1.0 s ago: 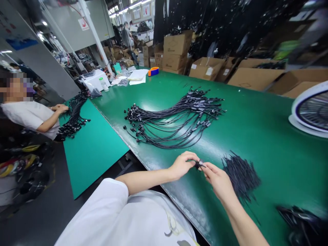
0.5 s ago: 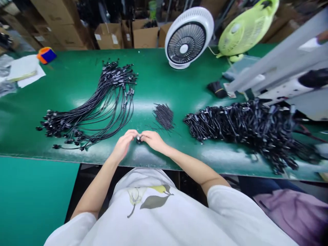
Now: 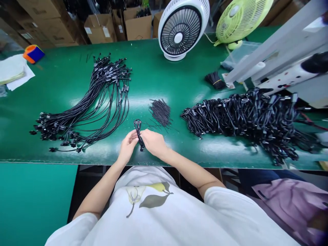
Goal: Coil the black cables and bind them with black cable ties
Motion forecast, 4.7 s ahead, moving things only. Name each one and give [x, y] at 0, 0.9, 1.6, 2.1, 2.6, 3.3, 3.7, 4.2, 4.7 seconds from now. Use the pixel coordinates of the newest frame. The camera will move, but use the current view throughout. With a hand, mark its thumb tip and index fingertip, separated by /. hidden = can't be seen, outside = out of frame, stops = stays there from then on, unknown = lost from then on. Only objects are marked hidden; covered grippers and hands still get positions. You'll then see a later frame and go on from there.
black cable: [139, 135] [296, 101] hidden hidden hidden hidden hidden hidden hidden
black cable: hidden hidden [104, 128] [86, 150] [125, 136] [132, 145] [133, 139] [135, 147] [138, 151]
right hand: [140, 136]/[140, 137] [312, 107]/[302, 106] [116, 110]/[113, 110] [148, 126]/[150, 127] [150, 129]/[150, 128] [134, 142]/[136, 144] [136, 128]/[138, 137] [134, 133]/[133, 133] [137, 119]/[133, 135]

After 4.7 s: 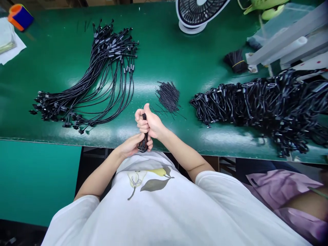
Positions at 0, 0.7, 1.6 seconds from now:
black cable: [144, 135] [146, 132] [150, 128]
left hand: [144, 132]/[149, 140] [149, 128]/[150, 132] [151, 130]/[152, 134]
right hand: [145, 101]/[139, 119] [149, 99]/[143, 113] [187, 118]/[187, 118]

